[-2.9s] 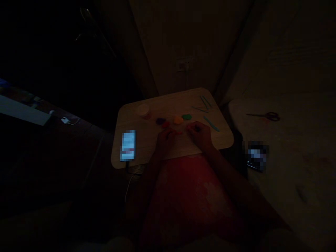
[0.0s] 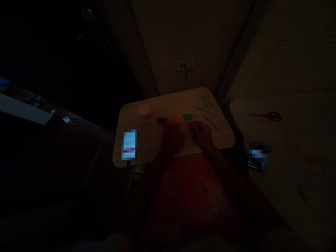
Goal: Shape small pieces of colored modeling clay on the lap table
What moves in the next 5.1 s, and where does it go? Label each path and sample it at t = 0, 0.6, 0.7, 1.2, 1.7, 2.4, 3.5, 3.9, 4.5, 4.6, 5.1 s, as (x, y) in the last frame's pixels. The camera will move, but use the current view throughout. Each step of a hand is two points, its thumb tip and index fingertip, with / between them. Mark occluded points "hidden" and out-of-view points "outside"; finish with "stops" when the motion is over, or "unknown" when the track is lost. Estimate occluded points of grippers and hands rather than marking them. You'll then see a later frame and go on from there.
left hand: (184, 135)/(182, 129) (182, 132)/(181, 131) (182, 132)/(181, 132) (181, 132)/(180, 131) (181, 133)/(179, 133) (182, 134)/(180, 134) (178, 130)/(181, 132) (178, 130)/(179, 130) (177, 130)/(178, 129) (177, 131)/(178, 129) (181, 134)/(182, 135)
right hand: (191, 124)/(188, 125) (190, 125)/(189, 133) (189, 126)/(187, 130) (185, 130)/(185, 130) (182, 133)/(184, 132) (182, 134)/(183, 134) (184, 131)/(183, 127) (184, 132)/(181, 127) (181, 135)/(180, 124) (180, 136)/(179, 126) (179, 137)/(179, 134)

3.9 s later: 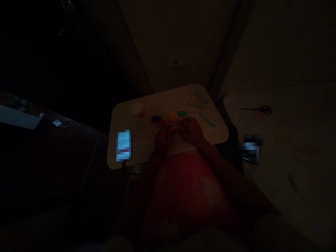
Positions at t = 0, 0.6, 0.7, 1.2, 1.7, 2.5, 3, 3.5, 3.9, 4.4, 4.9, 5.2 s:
left hand: (173, 128)/(174, 128) (171, 129)/(173, 128) (172, 129)/(173, 127) (175, 132)/(177, 133) (177, 133)/(176, 137) (184, 139)/(178, 134) (180, 134)/(178, 134) (180, 135)/(179, 135) (180, 135)/(179, 135) (176, 136)/(177, 138) (173, 132)/(172, 139) (170, 131)/(168, 137)
right hand: (179, 130)/(176, 125) (175, 133)/(175, 122) (175, 134)/(173, 124) (174, 135)/(174, 132) (176, 136)/(174, 135) (175, 135)/(176, 138) (177, 132)/(179, 137) (177, 134)/(176, 136) (177, 133)/(176, 137) (187, 123)/(185, 129) (187, 121)/(183, 124) (189, 121)/(186, 127)

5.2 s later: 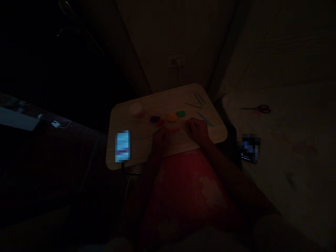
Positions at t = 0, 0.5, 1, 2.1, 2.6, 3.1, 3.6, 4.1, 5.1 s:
right hand: (187, 121)/(185, 127) (186, 121)/(180, 116) (184, 122)/(181, 122) (185, 122)/(181, 125) (184, 123)/(180, 123) (182, 124)/(188, 128) (185, 122)/(181, 123) (186, 121)/(183, 120) (184, 124)/(189, 126)

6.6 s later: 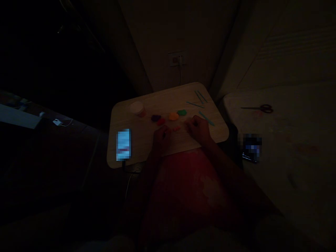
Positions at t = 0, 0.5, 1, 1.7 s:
right hand: (185, 121)/(190, 127) (188, 121)/(184, 119) (184, 124)/(188, 127) (189, 121)/(182, 119)

